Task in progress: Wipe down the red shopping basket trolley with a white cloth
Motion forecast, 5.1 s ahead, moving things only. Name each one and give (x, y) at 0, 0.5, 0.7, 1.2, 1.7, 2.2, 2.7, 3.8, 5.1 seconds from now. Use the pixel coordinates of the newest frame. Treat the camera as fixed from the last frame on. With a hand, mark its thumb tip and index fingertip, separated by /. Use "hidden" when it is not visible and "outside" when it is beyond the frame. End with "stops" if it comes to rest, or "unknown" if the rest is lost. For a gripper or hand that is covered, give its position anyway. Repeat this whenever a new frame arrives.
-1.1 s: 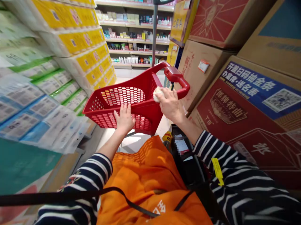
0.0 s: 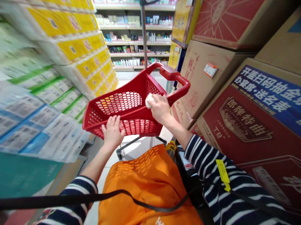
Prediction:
red shopping basket trolley: (133, 109) (128, 112) (126, 115) (128, 113) (128, 113) (129, 112) (124, 113) (131, 110) (133, 112)
crumpled white cloth: (150, 101) (148, 102) (134, 111) (146, 102) (154, 97) (158, 96) (145, 103) (118, 117) (104, 120)
left hand: (123, 127)/(119, 116) (106, 135)/(103, 122) (107, 134)/(104, 122) (110, 134)/(103, 122) (117, 132)/(110, 120) (117, 132)/(113, 120) (147, 106)/(145, 99) (115, 122)/(118, 114) (101, 127)/(103, 118)
right hand: (151, 106)/(147, 102) (152, 108)/(146, 102) (138, 115)/(131, 111) (150, 109)/(145, 103) (155, 105)/(152, 98) (159, 102)/(155, 96) (147, 108)/(143, 91) (151, 113)/(147, 104) (144, 121)/(140, 113)

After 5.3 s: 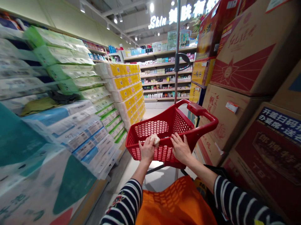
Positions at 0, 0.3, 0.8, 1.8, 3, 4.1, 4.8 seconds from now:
crumpled white cloth: (155, 139) (145, 141) (167, 136) (136, 145) (150, 147) (165, 147) (174, 148)
left hand: (152, 145)/(155, 138) (143, 146)/(145, 139) (168, 142)/(169, 134) (133, 170)/(129, 158) (147, 169)/(144, 156) (160, 166)/(158, 151) (170, 168)/(169, 153)
right hand: (173, 147)/(170, 138) (172, 147)/(168, 138) (170, 146)/(166, 134) (137, 150)/(133, 148) (151, 154)/(147, 153) (167, 154)/(161, 152) (175, 155)/(171, 151)

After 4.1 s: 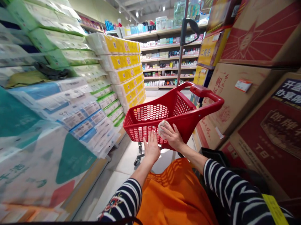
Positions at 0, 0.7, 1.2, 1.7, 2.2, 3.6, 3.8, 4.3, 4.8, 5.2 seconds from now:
crumpled white cloth: (163, 129) (173, 131) (186, 126) (181, 143) (169, 135) (146, 138) (135, 129) (129, 132) (133, 129) (178, 116)
left hand: (157, 146)/(156, 133) (168, 149)/(167, 135) (172, 147)/(172, 133) (167, 150)/(168, 137) (158, 146)/(159, 133) (136, 148)/(135, 136) (131, 145)/(129, 133) (127, 147)/(125, 135) (129, 140)/(126, 129) (136, 133)/(136, 123)
right hand: (165, 136)/(159, 133) (174, 137)/(170, 134) (188, 133)/(184, 128) (182, 145)/(177, 144) (168, 141)/(164, 138) (144, 145)/(141, 143) (136, 135)/(131, 132) (130, 140)/(125, 138) (133, 137)/(129, 134) (181, 121)/(176, 118)

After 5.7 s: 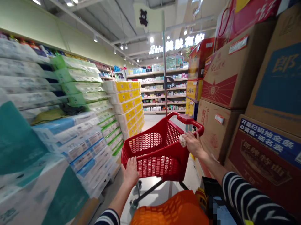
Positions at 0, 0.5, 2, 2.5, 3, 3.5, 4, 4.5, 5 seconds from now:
crumpled white cloth: (183, 140) (155, 153) (164, 163) (159, 164) (145, 164) (147, 169) (158, 167) (166, 169) (160, 173)
left hand: (135, 170)/(136, 157) (138, 177)/(137, 160) (148, 173)/(149, 159) (141, 175)/(142, 160) (138, 179)/(138, 163) (143, 198)/(141, 178) (151, 192)/(149, 172) (158, 190)/(158, 171) (155, 190)/(154, 171)
right hand: (187, 139)/(181, 136) (157, 151)/(154, 150) (167, 164)/(163, 159) (161, 164)/(159, 159) (150, 165)/(146, 160) (149, 178)/(144, 174) (161, 176)/(154, 172) (169, 179)/(162, 174) (163, 181)/(158, 175)

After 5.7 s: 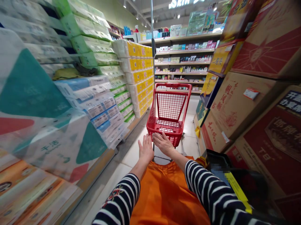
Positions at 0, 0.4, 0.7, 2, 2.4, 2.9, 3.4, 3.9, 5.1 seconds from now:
red shopping basket trolley: (167, 115) (166, 114) (166, 114) (167, 114) (169, 114) (169, 117) (169, 118) (165, 121) (167, 121)
crumpled white cloth: (156, 137) (149, 137) (155, 140) (166, 131) (171, 133) (174, 135) (178, 137) (173, 140) (170, 140)
left hand: (150, 149)/(150, 136) (144, 149)/(144, 137) (146, 150)/(146, 137) (147, 136)/(149, 125) (152, 139)/(153, 128) (155, 142)/(157, 131) (158, 148)/(160, 135) (157, 152)/(160, 138) (167, 144)/(167, 137)
right hand: (155, 143)/(151, 139) (150, 143)/(145, 141) (154, 145)/(151, 141) (167, 135)/(164, 129) (172, 135)/(171, 129) (176, 138)/(173, 131) (179, 138)/(177, 132) (176, 141)/(174, 133) (176, 148)/(173, 136)

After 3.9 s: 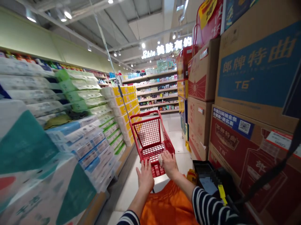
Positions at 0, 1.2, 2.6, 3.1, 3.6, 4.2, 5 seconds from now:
crumpled white cloth: (161, 159) (159, 161) (154, 161) (152, 162) (155, 162) (156, 160) (150, 161)
left hand: (149, 176)/(150, 161) (156, 164)/(156, 158) (150, 166)/(153, 158) (147, 168)/(152, 160) (155, 169)/(155, 161) (156, 166)/(156, 159) (149, 164)/(149, 158)
right hand: (164, 159)/(161, 153) (165, 167)/(160, 156) (171, 164)/(166, 153) (171, 164)/(166, 154) (171, 163)/(166, 153) (172, 164)/(166, 153) (168, 167)/(163, 156)

